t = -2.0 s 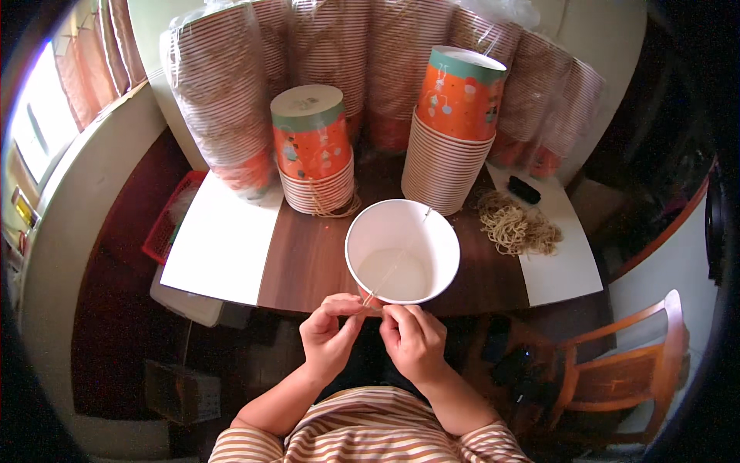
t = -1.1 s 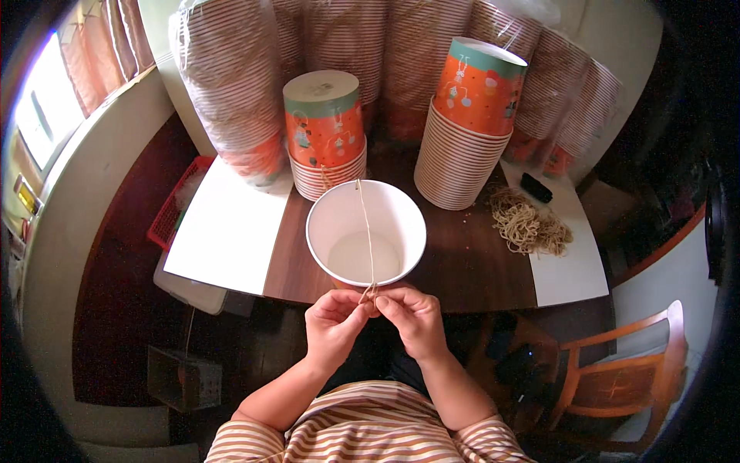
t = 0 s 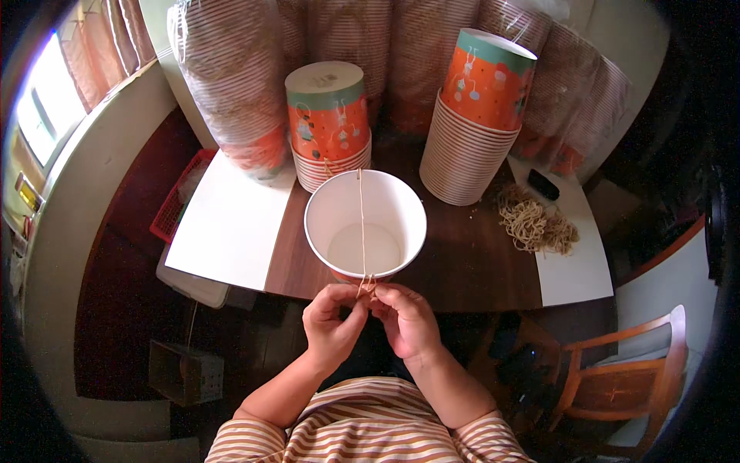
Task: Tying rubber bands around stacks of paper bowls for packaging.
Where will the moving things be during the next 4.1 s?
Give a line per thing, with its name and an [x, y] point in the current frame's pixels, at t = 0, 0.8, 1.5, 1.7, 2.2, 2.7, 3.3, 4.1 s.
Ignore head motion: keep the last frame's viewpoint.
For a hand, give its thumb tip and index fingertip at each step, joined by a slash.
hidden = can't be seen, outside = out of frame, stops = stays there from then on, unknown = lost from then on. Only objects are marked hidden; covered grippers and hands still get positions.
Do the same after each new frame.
beige string: [364, 266] [369, 268] [360, 265] [362, 265] [361, 265] [359, 265] [351, 265] [344, 267]
left hand: [363, 299]/[359, 291] [364, 299]/[363, 292] [353, 300]/[351, 298] [352, 296]/[350, 296] [353, 296]/[352, 293] [366, 293]/[364, 288] [358, 291]/[358, 292] [351, 298]/[345, 303]
right hand: [385, 291]/[370, 285] [380, 289]/[370, 287] [377, 285]/[369, 282] [380, 283]/[375, 280] [377, 285]/[370, 282] [378, 288]/[375, 288] [381, 283]/[378, 283] [365, 297]/[356, 293]

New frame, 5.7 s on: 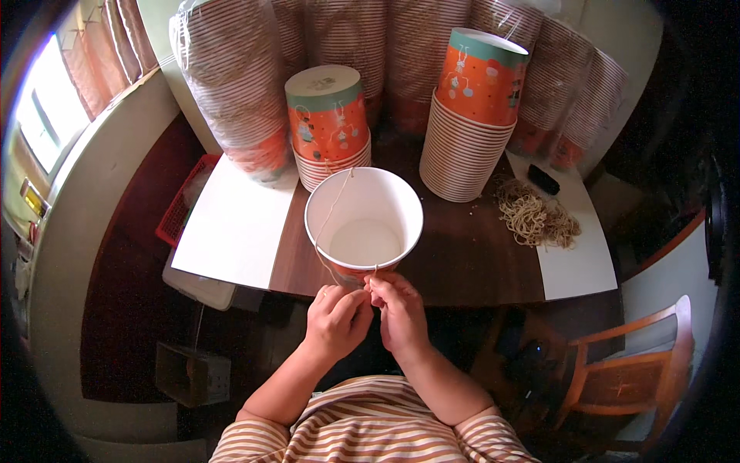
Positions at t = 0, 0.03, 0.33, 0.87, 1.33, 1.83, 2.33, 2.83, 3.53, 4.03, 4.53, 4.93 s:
orange paper bucket with green band: [364, 223] [365, 223] [362, 220] [362, 219] [364, 216] [396, 238] [439, 203] [410, 211] [411, 230] [409, 234] [399, 237] [408, 220]
beige string: [323, 260] [323, 259] [331, 254] [331, 249] [338, 228] [350, 251] [394, 251] [339, 230] [354, 268] [352, 270] [338, 289] hidden
left hand: [364, 301]/[366, 294] [365, 302]/[367, 295] [366, 304]/[370, 298] [367, 297]/[369, 291] [319, 209]/[310, 204] [328, 219]/[320, 196] [391, 286]/[394, 278] [340, 274]/[345, 269] [341, 270]/[354, 256] [343, 276]/[349, 258] [322, 287]/[331, 278] [350, 244]/[360, 224]
right hand: [376, 280]/[367, 278] [377, 278]/[369, 277] [375, 270]/[369, 273] [376, 265]/[371, 272] [437, 216]/[428, 219] [458, 224]/[454, 221] [477, 247]/[486, 245] [461, 266]/[464, 254] [454, 263]/[432, 252] [448, 267]/[425, 253] [447, 266]/[425, 252] [443, 278]/[452, 267]

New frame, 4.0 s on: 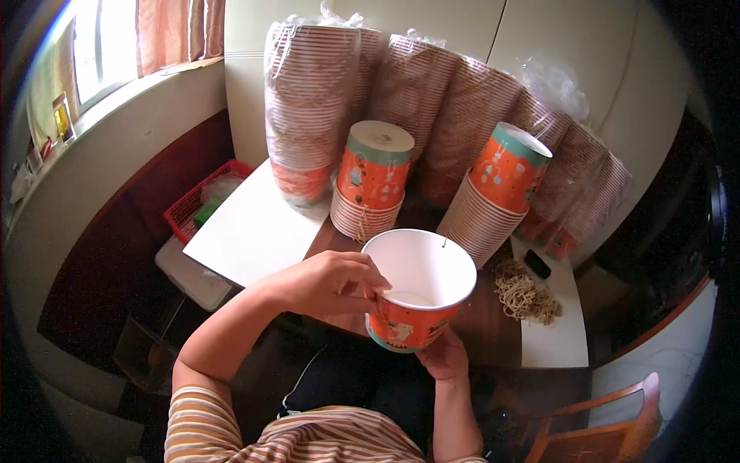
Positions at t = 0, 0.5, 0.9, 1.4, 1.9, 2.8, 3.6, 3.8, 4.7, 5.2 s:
orange paper bucket with green band: [416, 287] [408, 288] [420, 275] [424, 273] [461, 164] [375, 152] [376, 165] stops
beige string: [379, 301] [363, 314] hidden hidden hidden hidden hidden hidden hidden hidden
left hand: [370, 304]/[379, 291] [350, 310]/[359, 304] [386, 279]/[393, 266] [412, 265]/[405, 263] [389, 211]/[386, 195] [342, 193]/[336, 180] [342, 194]/[337, 178] [343, 195]/[336, 179] [330, 194]/[325, 184] [362, 223]/[364, 204]
right hand: [446, 321]/[427, 305] [446, 319]/[428, 304] [442, 328]/[449, 321] [444, 317]/[453, 315] [493, 212]/[503, 211] [392, 140]/[392, 129] [393, 153]/[392, 140] [392, 154]/[392, 141] [253, 351]/[236, 335] [462, 294]/[462, 261]

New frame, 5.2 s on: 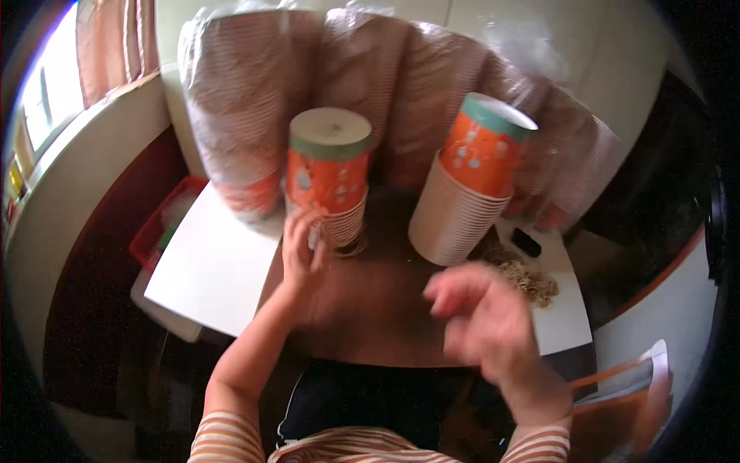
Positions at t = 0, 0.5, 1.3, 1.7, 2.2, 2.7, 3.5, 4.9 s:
orange paper bucket with green band: [487, 146] [496, 147] [550, 69] [450, 270] [417, 292] [432, 288] stops
beige string: hidden hidden hidden hidden hidden hidden [599, 216] [644, 240]
left hand: [330, 235]/[329, 214] [418, 298]/[422, 286] [414, 289]/[415, 283] [396, 263]/[401, 246] [377, 256]/[388, 245] [367, 237]/[370, 238] [356, 260]/[358, 257] [490, 260]/[485, 254]
right hand: [456, 334]/[453, 288] [512, 133]/[521, 120] [604, 93]/[610, 94] [491, 301]/[480, 288] [489, 311]/[489, 307] [506, 275]/[506, 275] [619, 169]/[615, 174] unknown

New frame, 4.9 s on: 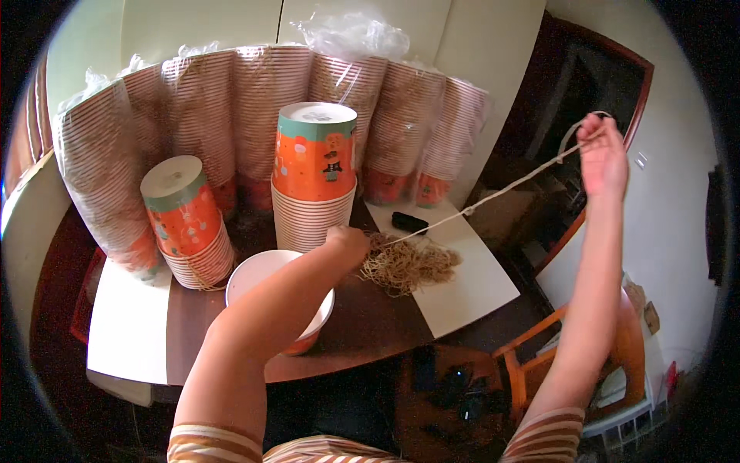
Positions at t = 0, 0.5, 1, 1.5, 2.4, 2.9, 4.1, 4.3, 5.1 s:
beige string: [520, 182] [562, 241] [403, 336] [362, 359] [323, 413] [322, 404] [289, 385] [315, 345] [324, 346]
left hand: [357, 253]/[352, 248] [375, 252]/[372, 237] [398, 324]/[405, 315] [345, 377]/[349, 381] [314, 396]/[321, 409] [314, 396]/[323, 405] [252, 384]/[254, 374] [218, 295]/[219, 282] [231, 290]/[234, 281]
right hand: [609, 121]/[600, 118] [595, 181]/[588, 178] [431, 288]/[427, 296] [398, 320]/[393, 328] [328, 400]/[323, 393] [328, 395]/[325, 390] [276, 369]/[275, 367] [258, 293]/[262, 296] [249, 284]/[254, 283]

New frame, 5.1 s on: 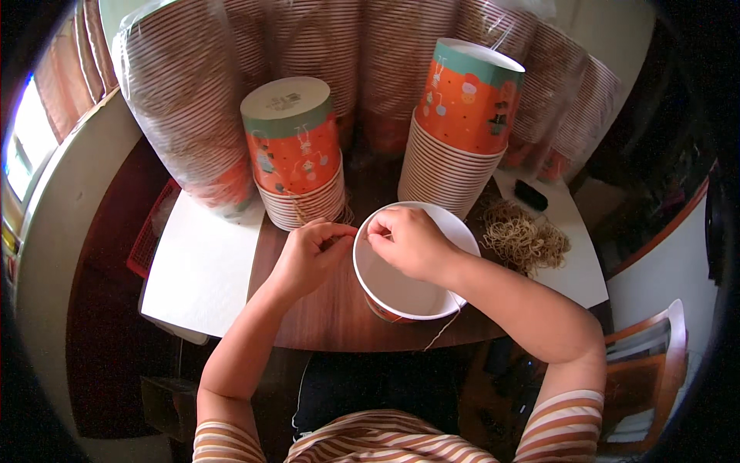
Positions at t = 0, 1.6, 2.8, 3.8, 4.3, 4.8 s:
orange paper bucket with green band: [415, 264] [413, 289] [369, 273] [353, 271] stops
beige string: [449, 322] [362, 347] [372, 337] [370, 333] [365, 334] [362, 334]
left hand: [348, 242]/[352, 231] [356, 355]/[360, 354] [370, 347]/[374, 343] [361, 347]/[355, 340] [358, 349]/[358, 343] [352, 348]/[352, 348]
right hand: [373, 237]/[379, 237] [383, 373]/[383, 367] [385, 339]/[390, 337] [378, 336]/[368, 333] stops

